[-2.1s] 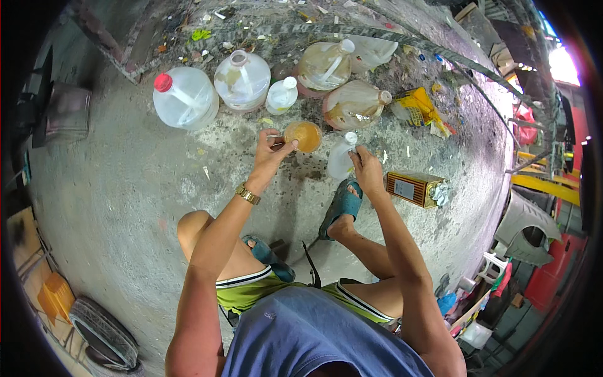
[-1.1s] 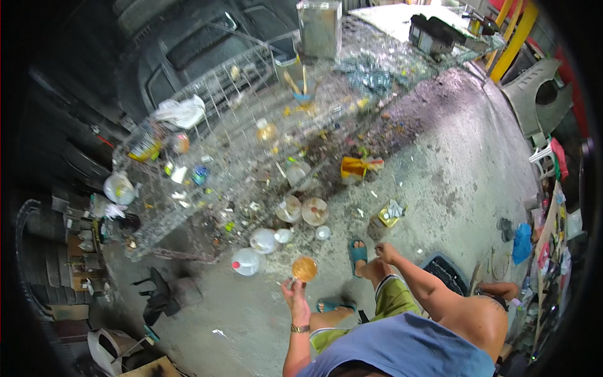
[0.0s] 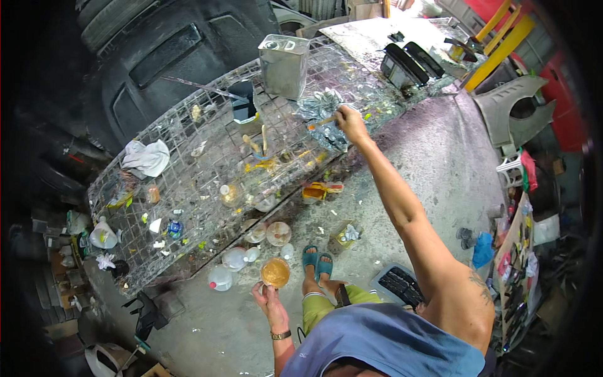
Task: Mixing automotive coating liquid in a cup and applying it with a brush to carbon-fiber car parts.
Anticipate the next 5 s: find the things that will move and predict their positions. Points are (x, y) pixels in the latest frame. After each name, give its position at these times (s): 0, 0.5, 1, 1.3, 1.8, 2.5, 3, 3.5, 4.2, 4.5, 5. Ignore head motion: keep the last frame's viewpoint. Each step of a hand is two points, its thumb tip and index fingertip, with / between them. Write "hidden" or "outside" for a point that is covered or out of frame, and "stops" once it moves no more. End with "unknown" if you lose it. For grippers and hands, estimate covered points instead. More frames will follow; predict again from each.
clear plastic cup of amber coating: (275, 273) (284, 249) (295, 240) (314, 238) (404, 184) (469, 143) (476, 119) (479, 105) (470, 103) (466, 103) (462, 101)
small wooden paintbrush with orange bristles: (327, 121) (348, 123) (386, 95) (405, 119) (424, 148) (487, 141) (491, 109) (493, 96) (484, 91) (479, 92) (473, 84)
left hand: (270, 286)/(262, 282) (276, 260)/(267, 255) (288, 250)/(278, 246) (309, 250)/(298, 248) (404, 191)/(393, 189) (466, 143)/(457, 140) (474, 118)/(465, 116) (479, 108)/(471, 107) (474, 108)/(465, 109) (471, 107)/(460, 109) (468, 105)/(457, 110)
right hand: (335, 113)/(338, 115) (355, 120)/(354, 118) (394, 102)/(394, 103) (400, 158)/(399, 161) (428, 153)/(426, 153) (487, 142)/(487, 140) (493, 111)/(492, 108) (492, 97)/(492, 95) (484, 93)/(484, 90) (480, 94)/(479, 92) (474, 86)/(473, 84)

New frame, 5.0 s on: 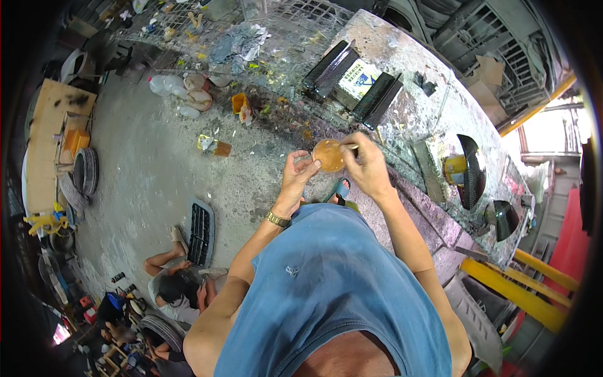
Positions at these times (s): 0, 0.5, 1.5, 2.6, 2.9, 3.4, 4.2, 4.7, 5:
clear plastic cup of amber coating: (328, 156) (326, 154) (322, 153) (320, 150) (320, 150) (320, 147) (320, 146) (328, 147) (319, 144)
small wooden paintbrush with orange bristles: (348, 148) (348, 140) (341, 157) (339, 137) (335, 143) (338, 126) (340, 136) (353, 134) (346, 128)
right hand: (346, 150)/(349, 147) (348, 143)/(350, 140) (340, 156)/(341, 149) (332, 140)/(334, 136) (332, 148)/(334, 144) (337, 129)/(340, 126) (340, 139)/(340, 136) (353, 135)/(354, 135) (344, 131)/(346, 128)

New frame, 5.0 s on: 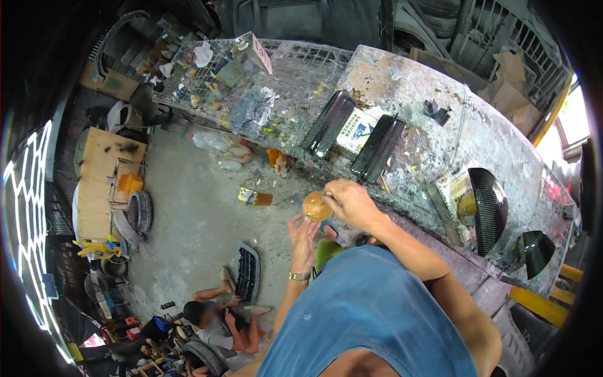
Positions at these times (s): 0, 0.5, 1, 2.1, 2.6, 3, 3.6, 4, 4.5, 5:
clear plastic cup of amber coating: (318, 206) (292, 187) (281, 175) (268, 169) stops
small wooden paintbrush with orange bristles: (327, 195) (289, 177) (283, 173) (241, 152) (265, 157) (271, 158) (269, 157) (268, 161) (260, 151) (256, 153)
left hand: (307, 218)/(302, 215) (285, 198)/(278, 195) (275, 184)/(268, 181) (262, 177)/(258, 175) (263, 175)/(260, 173) (261, 175)/(260, 175) (263, 176)/(263, 172) stops
right hand: (324, 198)/(328, 195) (289, 181)/(289, 177) (280, 174)/(281, 171) (245, 151)/(244, 148) (262, 161)/(265, 157) (268, 158)/(271, 157) (265, 157)/(269, 155) (266, 160)/(269, 158) (262, 144)/(265, 146) (260, 158)/(257, 151)

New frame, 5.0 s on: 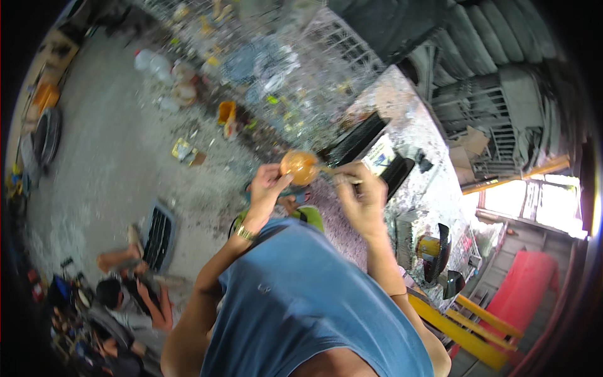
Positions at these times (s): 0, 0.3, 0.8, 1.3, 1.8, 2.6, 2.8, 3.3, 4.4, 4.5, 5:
clear plastic cup of amber coating: (300, 168) (311, 162) (350, 140) (337, 143) (337, 137) (338, 134) (336, 135) (336, 130) (360, 126) (363, 127) (349, 126)
small wooden paintbrush with orange bristles: (334, 172) (338, 166) (395, 127) (395, 112) (379, 131) (392, 118) (390, 115) (384, 122) (387, 121) (385, 119) (389, 113)
left hand: (290, 176)/(282, 166) (301, 170)/(294, 160) (339, 146)/(332, 135) (326, 152)/(318, 138) (326, 148)/(319, 131) (328, 143)/(321, 128) (325, 141)/(319, 130) (325, 136)/(319, 124) (355, 132)/(344, 120) (358, 132)/(348, 120) (342, 132)/(332, 117)
right hand: (339, 181)/(342, 174) (337, 171)/(339, 167) (409, 118)/(405, 123) (396, 105)/(400, 106) (382, 131)/(385, 131) (391, 116)/(394, 117) (392, 109)/(396, 113) (383, 124)/(386, 123) (393, 126)/(392, 122) (389, 118)/(388, 117) (395, 106)/(393, 112)

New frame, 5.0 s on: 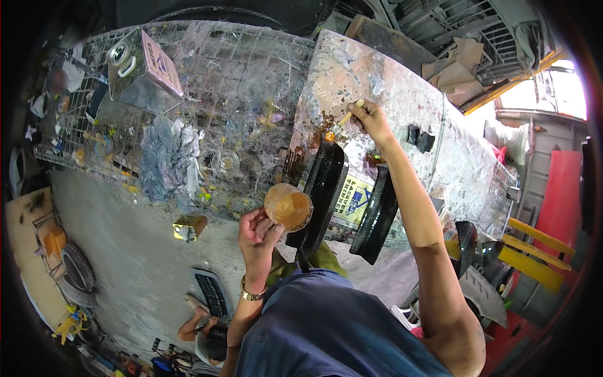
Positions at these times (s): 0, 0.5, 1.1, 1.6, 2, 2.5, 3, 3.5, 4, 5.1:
clear plastic cup of amber coating: (288, 207) (289, 208) (291, 208) (288, 210) (289, 215) (284, 223) (284, 219) (290, 228) (277, 239) (264, 240)
small wooden paintbrush with orange bristles: (344, 120) (351, 132) (352, 136) (349, 127) (352, 186) (347, 133) (332, 213) (342, 184) (324, 203) (309, 252)
left hand: (281, 226)/(263, 209) (281, 229)/(262, 209) (282, 229)/(266, 210) (279, 231)/(260, 211) (279, 236)/(261, 217) (278, 245)/(257, 226) (282, 236)/(264, 218) (289, 244)/(272, 225) (277, 256)/(258, 238) (265, 257)/(247, 241)
right hand: (349, 105)/(350, 113) (358, 120)/(357, 123) (357, 130)/(357, 132) (356, 122)/(359, 128) (357, 197)/(359, 189) (347, 125)/(355, 126) (349, 219)/(345, 210) (350, 161)/(351, 174) (325, 204)/(327, 199) (312, 252)/(311, 245)

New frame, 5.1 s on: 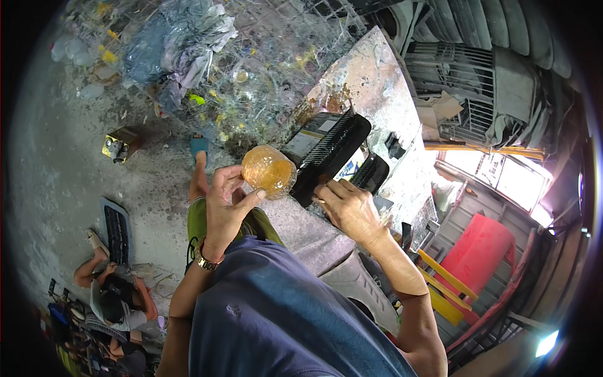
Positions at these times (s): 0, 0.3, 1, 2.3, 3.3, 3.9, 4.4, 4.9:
clear plastic cup of amber coating: (269, 172) (269, 172) (270, 169) (271, 165) (276, 152) (287, 145) (287, 145) (279, 144)
small wooden paintbrush with orange bristles: (318, 199) (352, 140) (321, 189) (368, 119) (327, 165) (361, 98) (360, 90) (357, 86)
left hand: (262, 193)/(242, 168) (262, 193)/(242, 168) (262, 191)/(242, 164) (260, 187)/(240, 162) (264, 174)/(249, 147) (276, 166)/(258, 139) (277, 165)/(258, 138) (271, 164)/(249, 140)
right hand: (320, 199)/(323, 192) (357, 128)/(364, 132) (319, 192)/(321, 183) (376, 124)/(375, 122) (333, 173)/(333, 167) (373, 98)/(370, 99) (364, 80)/(366, 86) (365, 83)/(364, 84)

